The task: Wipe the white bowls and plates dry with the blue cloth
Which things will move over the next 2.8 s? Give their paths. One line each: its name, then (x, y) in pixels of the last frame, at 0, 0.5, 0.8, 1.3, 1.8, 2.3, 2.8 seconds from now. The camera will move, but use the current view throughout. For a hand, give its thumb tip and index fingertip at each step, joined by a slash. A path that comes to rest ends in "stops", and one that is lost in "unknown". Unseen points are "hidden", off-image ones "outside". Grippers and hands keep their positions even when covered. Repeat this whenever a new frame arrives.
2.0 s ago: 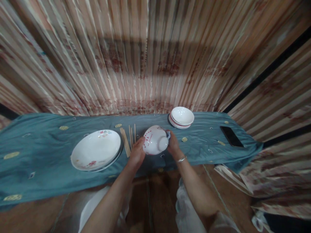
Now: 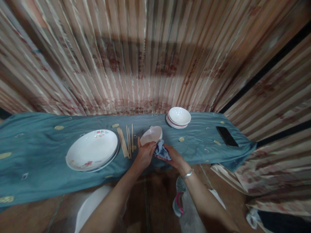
small white bowl: (151, 136) (154, 140) (157, 141) stops
blue cloth: hidden (167, 149) (168, 153) (173, 141) (163, 133) (151, 142) (162, 147)
left hand: (154, 146)/(158, 147) (161, 153)/(161, 155) (161, 156)/(160, 145) (147, 145)/(146, 138) stops

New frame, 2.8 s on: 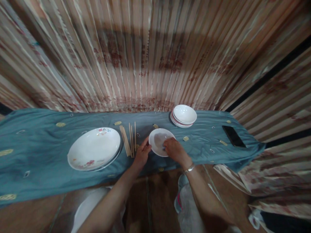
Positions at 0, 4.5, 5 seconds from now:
small white bowl: (162, 142) (186, 113) (186, 113)
blue cloth: (166, 146) (133, 157) (135, 158)
white floral plate: (94, 148) (115, 136) (116, 135)
left hand: (152, 145)/(152, 137) (103, 140)/(98, 133) (100, 135)/(93, 129)
right hand: (166, 147)/(162, 149) (132, 139)/(131, 134) (136, 141)/(134, 136)

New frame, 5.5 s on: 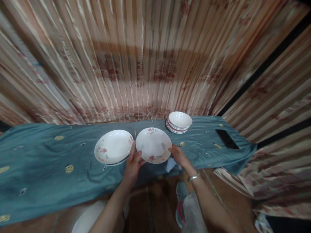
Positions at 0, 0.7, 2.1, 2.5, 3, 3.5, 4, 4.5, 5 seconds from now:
blue cloth: (171, 164) (162, 150) (158, 165) (165, 151) (154, 142) (154, 160) (160, 153) (148, 146) (156, 139)
white floral plate: (154, 145) (156, 152) (158, 153) stops
left hand: (142, 150)/(136, 141) (145, 152)/(142, 145) (145, 153)/(144, 146) (147, 152)/(145, 145) (147, 152)/(144, 145) (147, 152)/(145, 145) (148, 151)/(144, 144) (148, 151)/(146, 144) (149, 153)/(146, 145)
right hand: (168, 147)/(165, 150) (164, 152)/(160, 146) (158, 166)/(155, 168) (168, 153)/(165, 154) (156, 147)/(152, 144) (161, 165)/(156, 168) (164, 157)/(158, 157) (150, 154)/(146, 143) (157, 140)/(155, 133)

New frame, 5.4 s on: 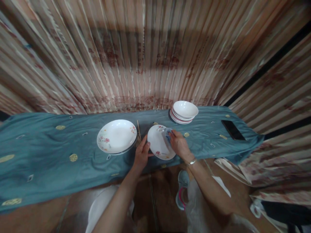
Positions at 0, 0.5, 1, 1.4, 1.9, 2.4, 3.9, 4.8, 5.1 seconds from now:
blue cloth: (169, 135) (165, 158) (153, 154) (151, 137) (156, 131) (165, 133) (165, 138) (159, 151) (166, 147)
left hand: (151, 141)/(147, 135) (151, 141)/(147, 135) (148, 140)/(149, 136) (159, 148)/(153, 136) (158, 152)/(149, 136) (157, 151)/(147, 137) (155, 147)/(147, 135) stops
right hand: (172, 138)/(167, 134) (168, 156)/(161, 156) (152, 153)/(149, 145) (153, 139)/(150, 130) (158, 130)/(154, 123) (167, 138)/(165, 129) (169, 141)/(163, 140) (165, 154)/(161, 158) (170, 150)/(169, 154)

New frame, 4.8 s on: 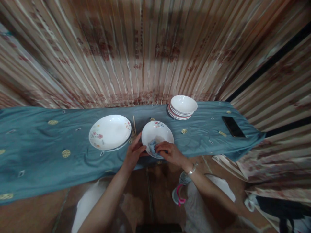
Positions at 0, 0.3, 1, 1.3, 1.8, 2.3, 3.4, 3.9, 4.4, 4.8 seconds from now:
blue cloth: (154, 148) (162, 144) (156, 125) (148, 130) (149, 146) (164, 146) (145, 130) (151, 128) (165, 131) (172, 140)
left hand: (148, 145)/(142, 132) (148, 145)/(142, 131) (150, 145)/(143, 131) (150, 145)/(143, 131) (145, 140)/(144, 132) (148, 141)/(143, 131) (149, 141)/(145, 131) stops
right hand: (160, 151)/(155, 155) (166, 147)/(164, 152) (157, 132)/(153, 124) (150, 133)/(145, 126) (150, 148)/(145, 147) (168, 148)/(164, 152) (149, 140)/(142, 131) (152, 127)/(147, 121) (169, 132)/(171, 131) (176, 140)/(177, 139)

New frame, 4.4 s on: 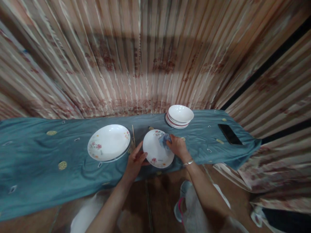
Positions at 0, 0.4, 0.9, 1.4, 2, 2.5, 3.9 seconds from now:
blue cloth: (164, 140) (171, 149) (162, 140) (146, 144) (157, 168) (166, 150) (164, 150)
right hand: (168, 141)/(170, 140) (176, 149)/(176, 148) (165, 142)/(162, 140) (147, 145)/(143, 140) (156, 164)/(151, 165) (167, 151)/(163, 151) (167, 150)/(161, 150)

